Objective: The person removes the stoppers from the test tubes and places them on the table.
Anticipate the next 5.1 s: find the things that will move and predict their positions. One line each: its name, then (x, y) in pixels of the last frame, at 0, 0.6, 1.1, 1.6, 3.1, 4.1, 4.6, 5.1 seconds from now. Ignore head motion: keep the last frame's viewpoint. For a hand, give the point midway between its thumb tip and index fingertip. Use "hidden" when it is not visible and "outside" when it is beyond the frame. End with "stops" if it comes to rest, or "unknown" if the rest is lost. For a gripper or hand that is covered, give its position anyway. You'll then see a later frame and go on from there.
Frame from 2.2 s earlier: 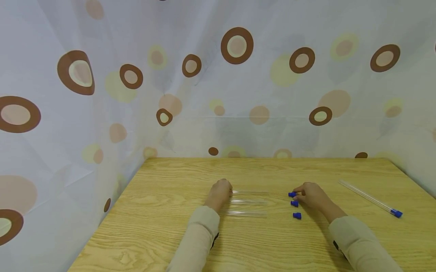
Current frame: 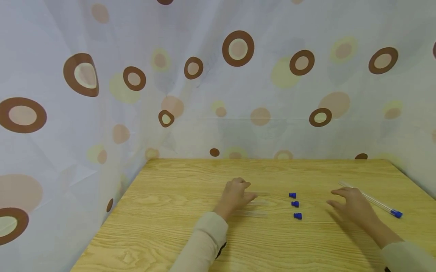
left hand: (257, 188) (271, 189) (288, 194) (302, 198) (343, 212) (350, 218) (347, 216) (342, 213)
right hand: (329, 196) (344, 197) (358, 199) (370, 199) (388, 207) unknown

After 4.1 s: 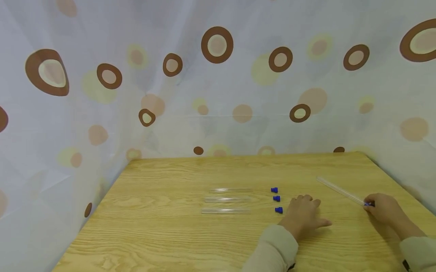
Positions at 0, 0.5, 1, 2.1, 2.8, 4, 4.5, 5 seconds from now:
clear test tube: hidden hidden (339, 197) (332, 203) (322, 202) (316, 204) (313, 204) (309, 202)
blue stopper: hidden hidden (369, 207) (366, 211) (355, 208) (349, 208) (345, 207) (340, 205)
left hand: (327, 210) (325, 208) (320, 206) (314, 201) (308, 198) (304, 200) (301, 200) (296, 198)

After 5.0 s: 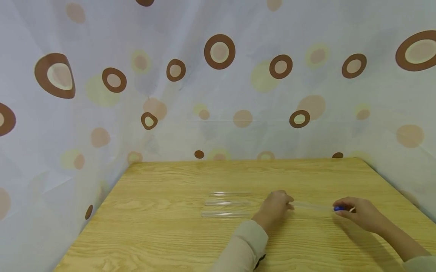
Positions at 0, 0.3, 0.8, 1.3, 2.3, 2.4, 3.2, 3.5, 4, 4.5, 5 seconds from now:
clear test tube: (309, 206) (307, 205) (303, 204) (298, 202) (286, 202) (285, 202) (278, 204) (275, 206) (270, 210) (262, 213) (254, 213)
blue stopper: (339, 209) (338, 208) (335, 207) (330, 207) (318, 205) (317, 206) (309, 208) (307, 210) (301, 212) (294, 215) (286, 214)
left hand: (296, 202) (294, 202) (290, 200) (286, 200) (275, 197) (274, 198) (267, 202) (264, 204) (258, 207) (252, 210) (245, 211)
right hand: (334, 207) (333, 207) (331, 207) (326, 207) (316, 206) (314, 206) (307, 208) (304, 209) (298, 212) (292, 214) (284, 213)

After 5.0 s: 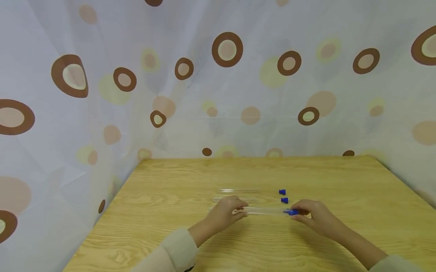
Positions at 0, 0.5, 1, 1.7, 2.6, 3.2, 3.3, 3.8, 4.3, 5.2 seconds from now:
clear test tube: (262, 211) (256, 211) (252, 212) stops
blue stopper: (294, 212) (288, 211) (283, 212) (280, 213) stops
left hand: (252, 208) (246, 210) (242, 212) (239, 211) stops
right hand: (292, 211) (286, 210) (283, 211) (278, 213) stops

